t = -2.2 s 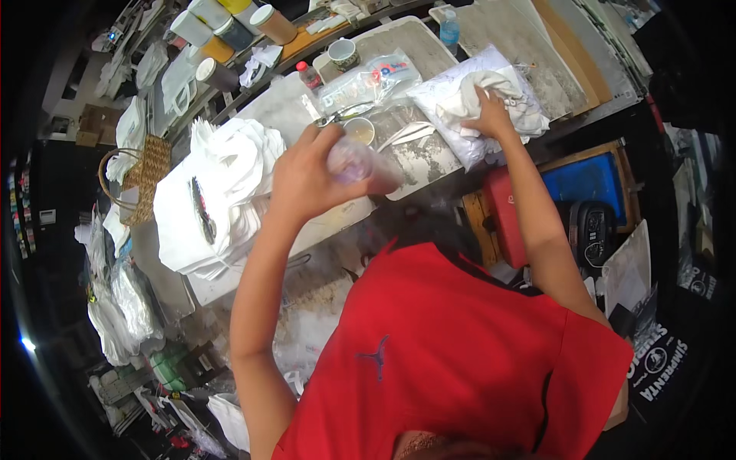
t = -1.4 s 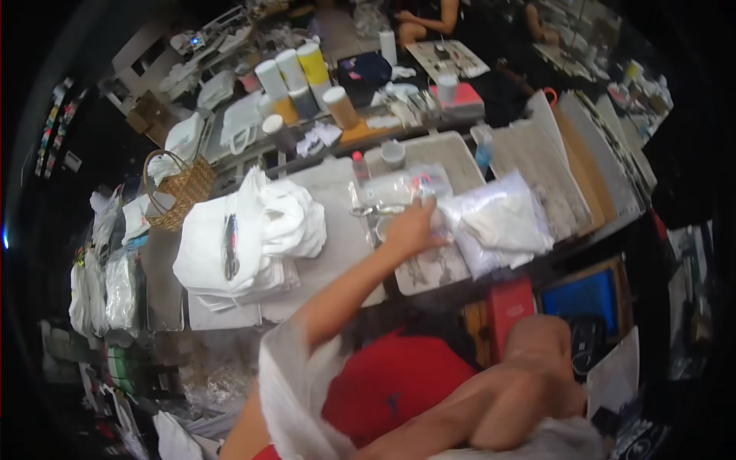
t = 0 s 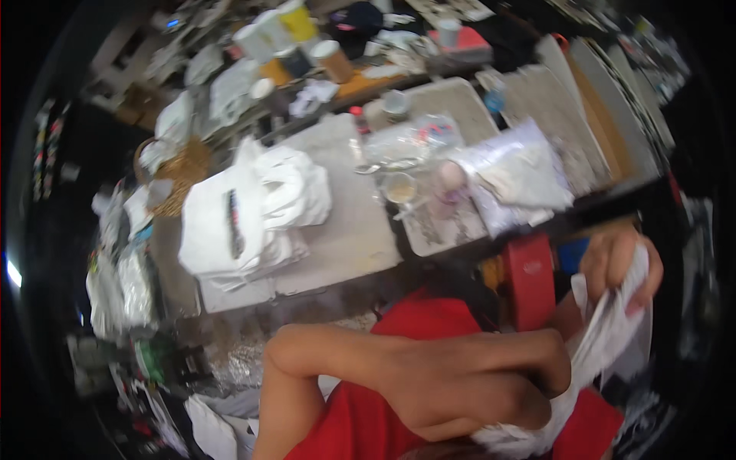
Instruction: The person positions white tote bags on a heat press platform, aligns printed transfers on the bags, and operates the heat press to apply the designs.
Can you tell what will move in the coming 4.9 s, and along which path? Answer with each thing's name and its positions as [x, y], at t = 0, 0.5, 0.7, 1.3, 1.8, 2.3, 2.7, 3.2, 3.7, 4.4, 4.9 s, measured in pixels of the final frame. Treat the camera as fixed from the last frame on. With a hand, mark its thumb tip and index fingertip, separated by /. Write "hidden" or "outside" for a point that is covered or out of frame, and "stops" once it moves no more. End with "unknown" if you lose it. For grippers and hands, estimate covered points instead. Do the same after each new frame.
white wiping cloth: [589, 351] [550, 169] [533, 188] hidden hidden hidden hidden hidden hidden hidden hidden
white tote bag with logo: hidden hidden [296, 450] [296, 450] [296, 450] [296, 450] [296, 450] [296, 450] [294, 448] outside [429, 444]
clear transfer backing film: hidden hidden hidden outside outside outside outside [245, 425] hidden hidden hidden
left hand: [508, 426]/[527, 429] [453, 288]/[466, 282] [320, 279]/[358, 285] [225, 451]/[220, 436] [301, 443]/[307, 455] [327, 437]/[341, 452] [325, 435]/[336, 451] [325, 435]/[336, 453] [336, 425]/[341, 420] [394, 436]/[389, 427] [443, 392]/[440, 383]
right hand: [630, 303]/[626, 299] [554, 141]/[556, 144] [533, 146]/[532, 140] [215, 317]/[211, 316] [281, 439]/[282, 447] [326, 444]/[326, 450] [320, 458]/[320, 457] [250, 432]/[251, 428] [259, 424]/[257, 427] [323, 440]/[323, 440] [362, 424]/[366, 427]

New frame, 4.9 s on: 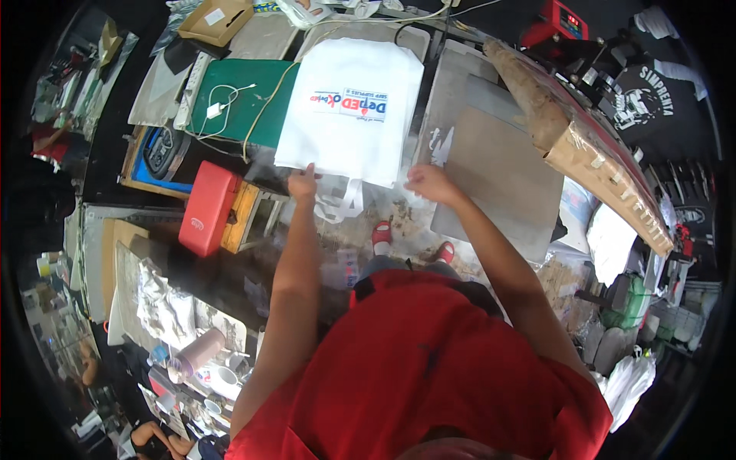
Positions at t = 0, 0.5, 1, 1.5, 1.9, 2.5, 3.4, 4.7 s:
white tote bag: hidden hidden [625, 236] [617, 231] [634, 242] [628, 241] [604, 257] [519, 201]
left hand: [312, 163]/[311, 175] [305, 163]/[294, 171] [459, 215]/[453, 216] [579, 270]/[578, 265] [594, 242]/[593, 224] [572, 255]/[576, 249] [561, 252]/[557, 244] [437, 214]/[430, 209]
right hand: [407, 188]/[410, 176] [512, 247]/[510, 235] [580, 259]/[575, 261] [600, 249]/[600, 254] [643, 246]/[638, 246] [596, 265]/[596, 265] [586, 308]/[576, 292] [501, 260]/[501, 240]

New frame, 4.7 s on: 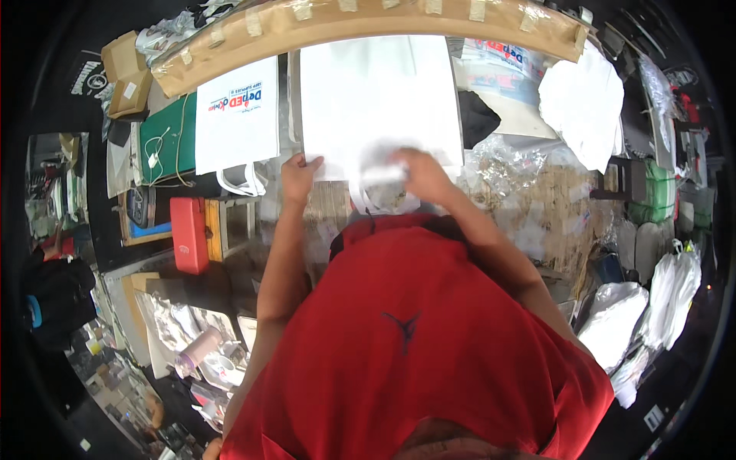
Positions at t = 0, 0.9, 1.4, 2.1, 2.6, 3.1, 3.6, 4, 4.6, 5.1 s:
white tote bag: [379, 106] [379, 109] [381, 108] [381, 106] [377, 106] [399, 188] stops
printed logo transfer sheet: hidden hidden hidden hidden hidden hidden [560, 58] [532, 42] outside [334, 31]
red heat press top with lever handle: [368, 17] [368, 17] [368, 17] [368, 17] [368, 17] [367, 4] [423, 71] [389, 79] [381, 74] [374, 43]
left hand: [320, 159]/[316, 157] [320, 160]/[313, 156] [317, 157]/[313, 154] [317, 158]/[309, 153] [261, 144]/[263, 144] unknown
right hand: [403, 177]/[391, 156] [450, 167]/[467, 158] [456, 150]/[466, 149] [456, 151]/[465, 147] [459, 151]/[471, 144] [390, 198]/[390, 182] [498, 161]/[500, 163] [473, 80]/[468, 73] [505, 46]/[511, 44] [395, 86]/[398, 74]

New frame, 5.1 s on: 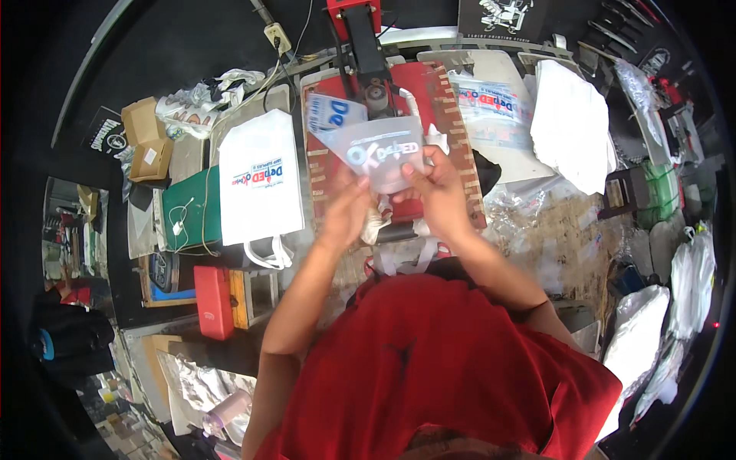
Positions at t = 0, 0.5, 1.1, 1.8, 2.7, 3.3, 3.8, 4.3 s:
printed logo transfer sheet: [370, 140] [539, 120] [636, 297] [574, 283] [397, 212] [379, 156] [385, 152] [386, 152]
red heat press top with lever handle: [385, 127] [396, 157] [431, 146] [372, 96] stops
left hand: [370, 180]/[374, 152] [390, 115]/[395, 101] [463, 238]/[458, 200] [481, 265]/[481, 257] [396, 229]/[391, 224] [405, 196]/[385, 165] stops
right hand: [407, 163]/[408, 152] [566, 145]/[570, 126] [595, 246]/[597, 227] [589, 247]/[587, 234] [400, 230]/[402, 201] [420, 150]/[430, 146] [430, 150]/[436, 145] [411, 187]/[425, 158]

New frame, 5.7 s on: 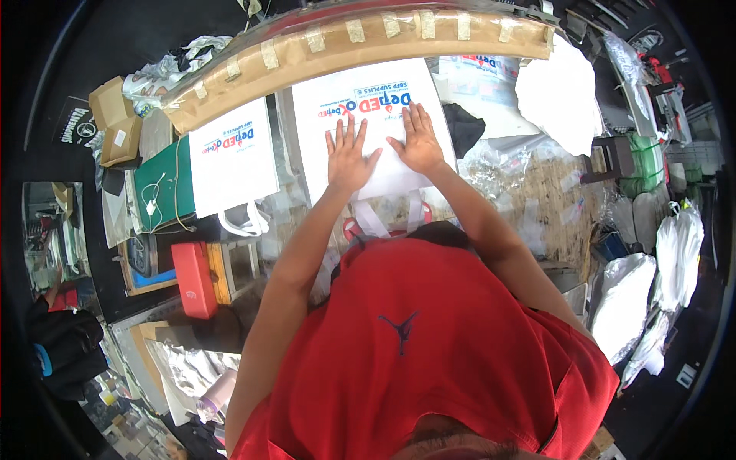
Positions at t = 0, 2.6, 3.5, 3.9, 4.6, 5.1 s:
red heat press top with lever handle: [351, 32] [369, 124] [365, 104] [359, 99] [363, 96] [365, 96]
right hand: [389, 139]/[407, 108] [328, 58]/[374, 27] [387, 164]/[380, 142] [383, 161]/[385, 154] [379, 165]/[384, 162] [379, 166]/[381, 161]

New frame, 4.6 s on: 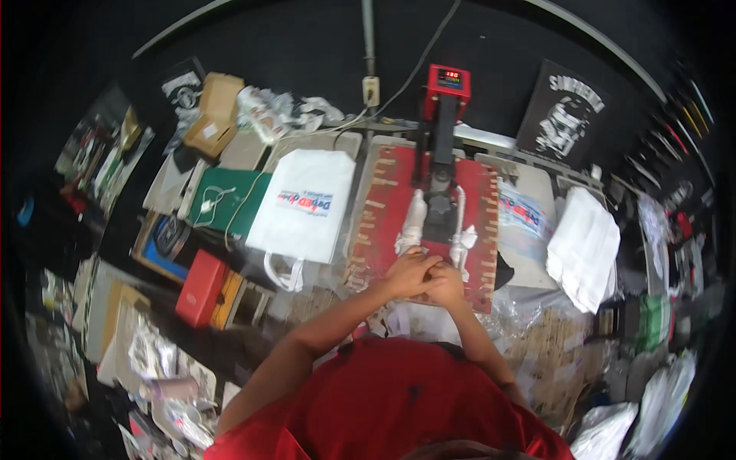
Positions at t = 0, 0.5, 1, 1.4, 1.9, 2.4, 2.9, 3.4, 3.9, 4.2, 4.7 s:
red heat press top with lever handle: [428, 219] [429, 218] [431, 222] [431, 221] [430, 223] [432, 223] [433, 222] [435, 225] [433, 224] [447, 243] [422, 223]
left hand: [444, 282]/[441, 259] [443, 285]/[440, 260] [442, 283]/[440, 259] [441, 283]/[439, 259] [441, 283]/[439, 259] [442, 283]/[440, 259] [440, 280]/[438, 256] [438, 193]/[403, 183] [437, 191]/[427, 190] [419, 164]/[419, 175] [284, 247]/[288, 261]
right hand: [422, 277]/[427, 277] [423, 278]/[425, 275] [421, 279]/[424, 274] [420, 279]/[424, 274] [421, 279]/[425, 274] [420, 279]/[424, 274] [420, 278]/[423, 273] [413, 275]/[420, 272] [410, 277]/[419, 273] [414, 277]/[427, 258] [498, 278]/[507, 258]

